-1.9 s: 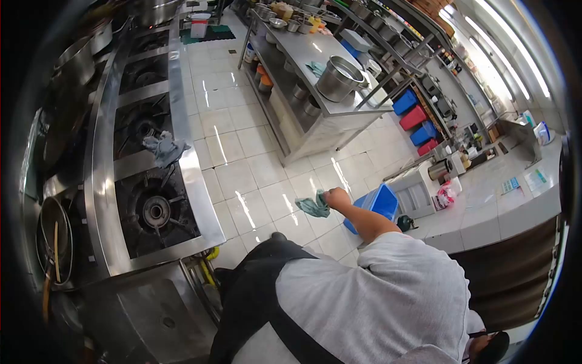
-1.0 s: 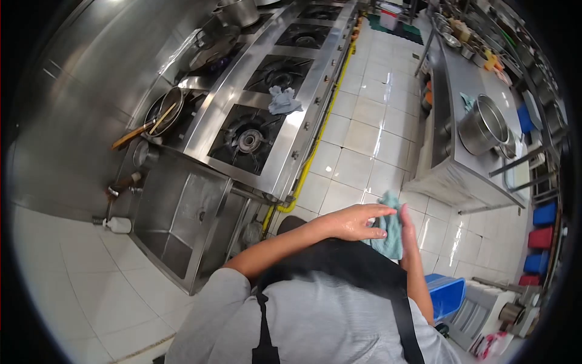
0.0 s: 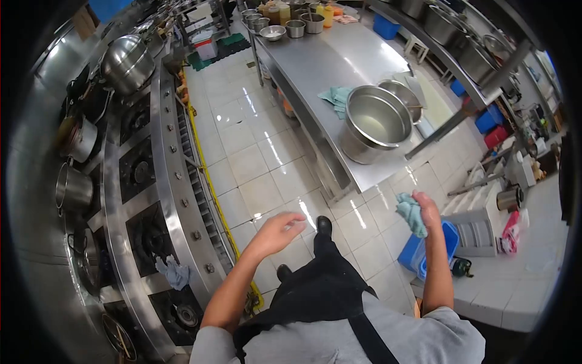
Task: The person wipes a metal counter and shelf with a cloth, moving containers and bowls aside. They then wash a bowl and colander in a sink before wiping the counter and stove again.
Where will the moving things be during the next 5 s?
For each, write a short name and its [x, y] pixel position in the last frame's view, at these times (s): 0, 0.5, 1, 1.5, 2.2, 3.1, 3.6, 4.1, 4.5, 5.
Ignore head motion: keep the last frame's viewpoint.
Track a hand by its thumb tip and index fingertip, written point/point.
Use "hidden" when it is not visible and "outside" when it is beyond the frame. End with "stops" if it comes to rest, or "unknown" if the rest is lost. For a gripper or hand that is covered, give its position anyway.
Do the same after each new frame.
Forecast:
teal cloth: [410, 214] [412, 155] [394, 135] [296, 71] [182, 59] [132, 87] [157, 75] [251, 55] [343, 128] [342, 110]
steel stockpot of liquid: [375, 125] [373, 125] [351, 111] [266, 66] [164, 83] [121, 110] [120, 112] hidden hidden hidden
left hand: [303, 226]/[303, 220] [349, 113]/[341, 110] [315, 91]/[308, 90] [227, 58]/[226, 60] [146, 94]/[141, 96] [109, 121]/[106, 122] [117, 126]/[120, 128] [200, 87]/[198, 90] [281, 84]/[280, 85] [329, 87]/[339, 85]
right hand: [415, 193]/[408, 196] [407, 133]/[406, 134] [388, 113]/[387, 113] [290, 59]/[291, 61] [174, 60]/[175, 61] [124, 90]/[126, 91] [160, 63]/[154, 75] [243, 56]/[245, 55] [335, 137]/[337, 135] [324, 114]/[336, 106]

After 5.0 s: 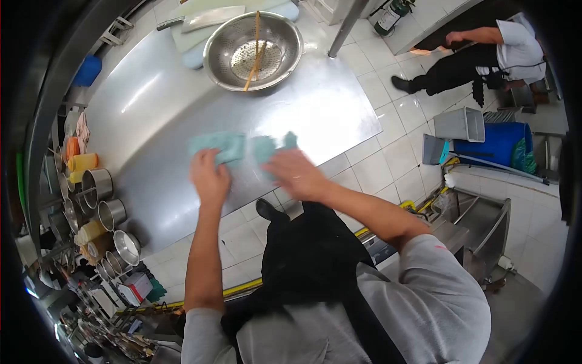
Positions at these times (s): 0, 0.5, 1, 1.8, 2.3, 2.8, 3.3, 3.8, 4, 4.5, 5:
teal cloth: [271, 150] [367, 103] [238, 105] [361, 49] [332, 40] [328, 49] [339, 74] [325, 117] [262, 126] [148, 218] [159, 240]
teal cloth: [218, 147] [164, 173] [164, 173] [164, 173] [164, 173] [164, 173] [164, 173] [164, 173] [166, 176] [162, 269] [154, 262]
steel colander with chopsticks: [253, 52] [253, 52] [233, 43] [229, 76] [235, 69] [222, 92] [266, 43] [289, 33] stops
left hand: [220, 165]/[216, 150] [183, 128]/[180, 126] [208, 79]/[210, 83] [203, 112]/[202, 113] [207, 108]/[206, 111] [196, 131]/[195, 130] [242, 72]/[241, 78] [241, 100]/[233, 105] [180, 171]/[165, 167] [158, 278]/[150, 266] [143, 274]/[144, 265]
right hand: [279, 178]/[269, 161] [360, 96]/[364, 84] [213, 129]/[209, 121] [355, 40]/[366, 36] [332, 49]/[344, 44] [334, 46]/[334, 47] [301, 95]/[305, 87] [318, 137]/[319, 109] [253, 139]/[250, 111] [149, 234]/[136, 220] [160, 259]/[151, 257]

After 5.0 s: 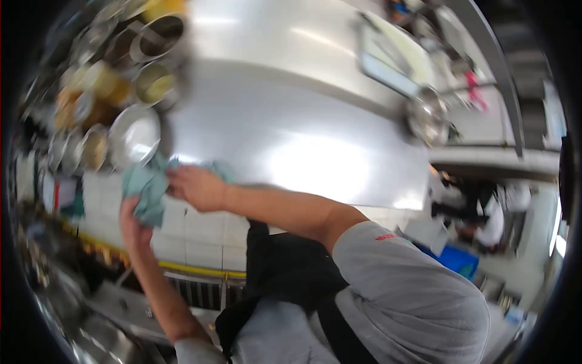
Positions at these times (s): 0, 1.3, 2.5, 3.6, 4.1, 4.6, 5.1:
teal cloth: [205, 173] [425, 166] [201, 159] [208, 96] [194, 140] [263, 131] [338, 180]
teal cloth: [145, 190] [354, 55] [332, 48] stops
steel canister with yellow contents: hidden hidden hidden hidden [297, 168] [297, 168] [316, 162]
left hand: [136, 199]/[141, 187] [401, 128]/[388, 111] [211, 262]/[211, 258] [188, 191]/[189, 185] [195, 177]/[198, 173] [253, 147]/[249, 141] [301, 144]/[295, 138]
right hand: [187, 196]/[173, 185] [420, 171]/[427, 163] [194, 161]/[204, 149] [200, 96]/[205, 90] [198, 143]/[199, 134] [251, 142]/[256, 136] [336, 182]/[341, 179]

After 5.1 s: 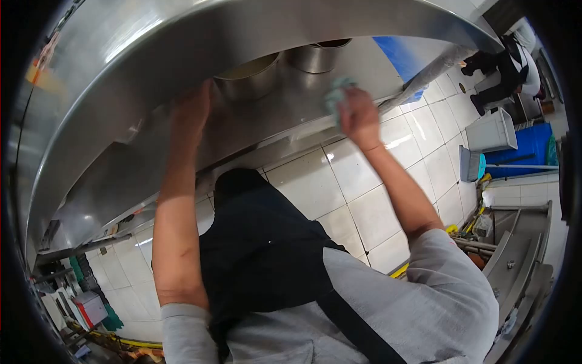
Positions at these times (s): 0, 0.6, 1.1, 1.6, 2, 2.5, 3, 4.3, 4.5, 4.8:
teal cloth: [337, 98] [341, 67] [298, 80] [291, 73] [286, 69] [281, 65] [368, 116] [329, 50] [283, 109] [301, 101]
steel canister with yellow contents: [247, 77] [220, 100] [155, 150] [153, 167] [156, 161] [159, 151] stops
steel canister with dark contents: [316, 56] [311, 52] [220, 90] stops
left hand: [212, 80]/[206, 83] [171, 109]/[174, 116] [116, 171]/[122, 173] [114, 180]/[118, 182] [129, 186]/[120, 178] [37, 244]/[50, 176] [27, 215]/[36, 174] [29, 231]/[31, 180] [84, 205]/[88, 170] [169, 153]/[161, 144]
right hand: [338, 104]/[341, 92] [340, 58]/[340, 42] [296, 76]/[297, 56] [234, 68]/[232, 54] [275, 35]/[278, 27] [289, 74]/[291, 65] [374, 112]/[380, 109] [319, 58]/[325, 51] [296, 117]/[292, 102] [303, 112]/[308, 88]

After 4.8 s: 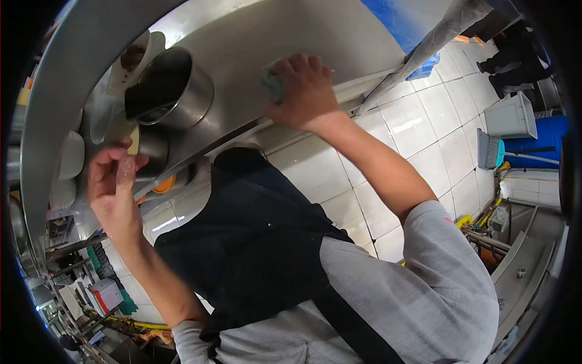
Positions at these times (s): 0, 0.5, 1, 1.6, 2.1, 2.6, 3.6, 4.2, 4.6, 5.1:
teal cloth: [276, 82] [305, 50] hidden hidden hidden [224, 120] [292, 152] [286, 130] [206, 175] [207, 174]
steel canister with yellow contents: [145, 150] [145, 150] [145, 150] [145, 150] [145, 150] [131, 170] [297, 20] [308, 18] stops
left hand: [125, 160]/[120, 152] [96, 190]/[97, 182] [182, 206]/[176, 190] [138, 233]/[140, 230] [99, 186]/[106, 186] [107, 195]/[112, 198] [262, 11]/[260, 22] [240, 205]/[239, 216] [182, 250]/[189, 252] [159, 183]/[164, 184]
right hand: [279, 95]/[283, 67] [313, 56]/[315, 38] [253, 12]/[256, 5] outside [271, 31]/[263, 23] [239, 146]/[218, 133] [294, 143]/[299, 133] [274, 138]/[288, 129] [216, 183]/[208, 174] [207, 174]/[206, 162]

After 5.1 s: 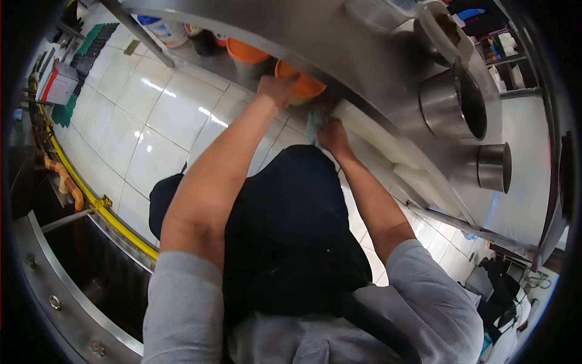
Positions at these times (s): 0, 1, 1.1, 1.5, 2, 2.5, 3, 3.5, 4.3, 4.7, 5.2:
teal cloth: [316, 126] [294, 108] [319, 91] [299, 93] [275, 95] [302, 91] [273, 134] [309, 152] [276, 142] [279, 159] [277, 154]
plastic tub with orange lid: [298, 84] [159, 171] [155, 183] [158, 200] [156, 173] [157, 180] [204, 124] [297, 94] [308, 93] stops
left hand: [294, 81]/[290, 86] [148, 189]/[148, 180] [145, 202]/[144, 194] [149, 219]/[148, 214] [142, 190]/[142, 184] [144, 196]/[144, 188] [176, 134]/[185, 121] [278, 81]/[276, 87] [296, 81]/[299, 74] [290, 70]/[295, 63] [294, 59]/[294, 58]
right hand: [319, 127]/[326, 118] [301, 102]/[307, 94] [320, 82]/[329, 74] [319, 71]/[327, 62] [284, 102]/[282, 92] [305, 95]/[301, 86] [288, 136]/[276, 130] [328, 170]/[320, 143] [278, 148]/[288, 143] [276, 151]/[286, 149] [270, 127]/[278, 126]

